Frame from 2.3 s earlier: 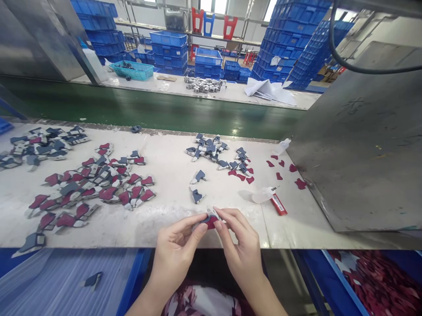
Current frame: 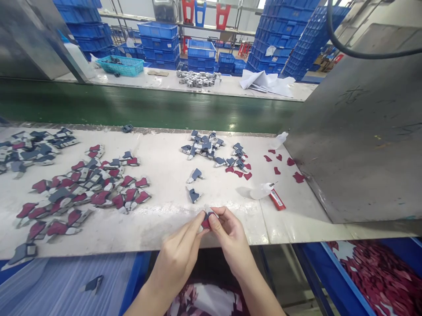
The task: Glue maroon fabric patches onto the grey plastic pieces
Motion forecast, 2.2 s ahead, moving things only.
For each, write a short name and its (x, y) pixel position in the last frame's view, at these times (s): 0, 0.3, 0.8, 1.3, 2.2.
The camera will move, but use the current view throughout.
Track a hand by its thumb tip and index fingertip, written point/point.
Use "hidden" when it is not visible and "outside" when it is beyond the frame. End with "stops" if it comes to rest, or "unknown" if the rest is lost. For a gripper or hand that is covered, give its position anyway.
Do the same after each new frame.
grey plastic piece: (208, 219) (211, 235) (211, 243) (199, 237) (151, 192)
maroon fabric patch: (206, 224) (211, 232) (208, 238) (199, 232) hidden
translucent white glue bottle: (261, 191) (261, 191) (261, 191) (261, 191) (259, 211)
grey plastic piece: (193, 195) (193, 195) (193, 195) (193, 195) (202, 200)
left hand: (201, 234)/(208, 213) (209, 239)/(216, 232) (208, 240)/(217, 245) (204, 233)/(210, 232) (197, 200)/(199, 197)
right hand: (212, 214)/(208, 215) (206, 242)/(209, 229) (202, 244)/(202, 238) (207, 236)/(201, 239) (243, 211)/(257, 197)

